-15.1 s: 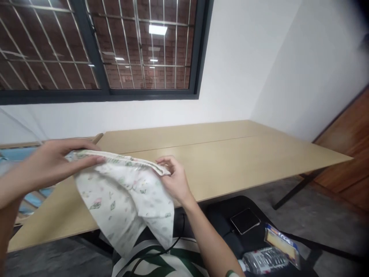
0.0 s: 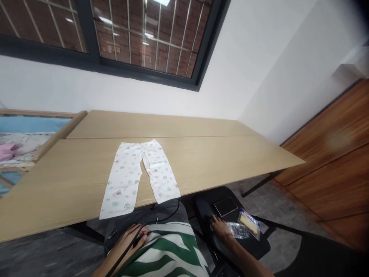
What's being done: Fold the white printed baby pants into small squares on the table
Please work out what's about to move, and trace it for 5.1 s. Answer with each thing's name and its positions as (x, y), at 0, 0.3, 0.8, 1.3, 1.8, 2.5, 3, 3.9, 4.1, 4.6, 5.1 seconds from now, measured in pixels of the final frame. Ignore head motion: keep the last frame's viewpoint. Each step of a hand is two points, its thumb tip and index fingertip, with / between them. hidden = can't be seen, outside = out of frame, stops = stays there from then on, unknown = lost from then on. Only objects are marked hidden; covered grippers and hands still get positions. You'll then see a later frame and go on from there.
white printed baby pants: (140, 173) (140, 173) (140, 173) (142, 176) (149, 169) (146, 167) (149, 166) (135, 172) (134, 170) (134, 168) (133, 173)
left hand: (146, 234)/(149, 235) (143, 235)/(146, 235) (119, 150)/(116, 154) (127, 141)/(126, 144) (150, 142)/(148, 145) (187, 185)/(181, 185) (179, 177)/(179, 181) (119, 189)/(119, 199) (115, 188)/(110, 193) (132, 207)/(132, 191) (134, 203)/(134, 190)

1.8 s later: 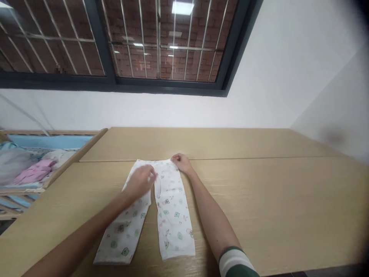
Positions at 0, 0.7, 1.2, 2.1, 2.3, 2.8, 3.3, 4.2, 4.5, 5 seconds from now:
white printed baby pants: (155, 204) (151, 201) (153, 203) (136, 209) (134, 207) (136, 202) (134, 209) (143, 210) (142, 199) (147, 188)
left hand: (154, 174)/(151, 176) (202, 260)/(193, 250) (186, 248)/(186, 256) (99, 252)/(99, 266) (93, 251)/(89, 255) outside/(115, 258) outside/(118, 257) (117, 255)/(126, 255) (119, 214)/(121, 213) (138, 169)/(139, 167)
right hand: (171, 159)/(172, 159) (171, 162)/(171, 158) (174, 161)/(173, 156) (137, 161)/(137, 157) (129, 159)/(130, 155) (100, 252)/(92, 231) (134, 169)/(133, 160) (147, 252)/(138, 250) (143, 206)/(138, 204) (155, 169)/(155, 165)

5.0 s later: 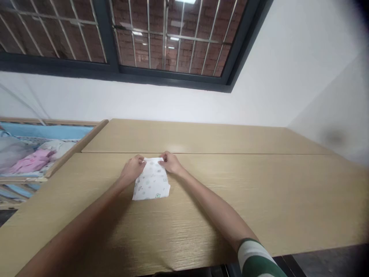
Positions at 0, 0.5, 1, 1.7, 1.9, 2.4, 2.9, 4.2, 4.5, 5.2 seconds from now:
white printed baby pants: (152, 180) (151, 177) (151, 183) (153, 178) (154, 176) (157, 170) (157, 168) (157, 168) (161, 177) (158, 174)
left hand: (144, 161)/(144, 159) (152, 215)/(150, 211) (147, 209)/(150, 202) (138, 192)/(143, 188) (142, 190)/(145, 189) (148, 163)/(145, 165) (159, 175)/(156, 158) (151, 168)/(151, 166) (154, 179)/(150, 169) (165, 197)/(166, 192)
right hand: (160, 162)/(160, 158) (136, 207)/(126, 198) (145, 171)/(139, 162) (163, 205)/(157, 189) (165, 185)/(162, 184) (166, 163)/(167, 165) (156, 176)/(153, 160) (166, 168)/(166, 157) (160, 160)/(164, 154) (153, 185)/(145, 178)

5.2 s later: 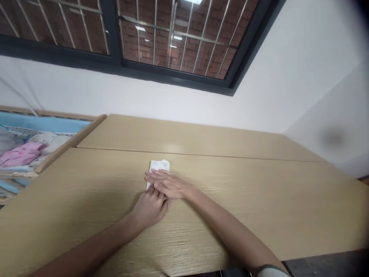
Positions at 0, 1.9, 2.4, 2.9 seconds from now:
white printed baby pants: (159, 174) outside outside (132, 244)
right hand: (153, 186)/(145, 178) outside outside (173, 173)/(172, 163)

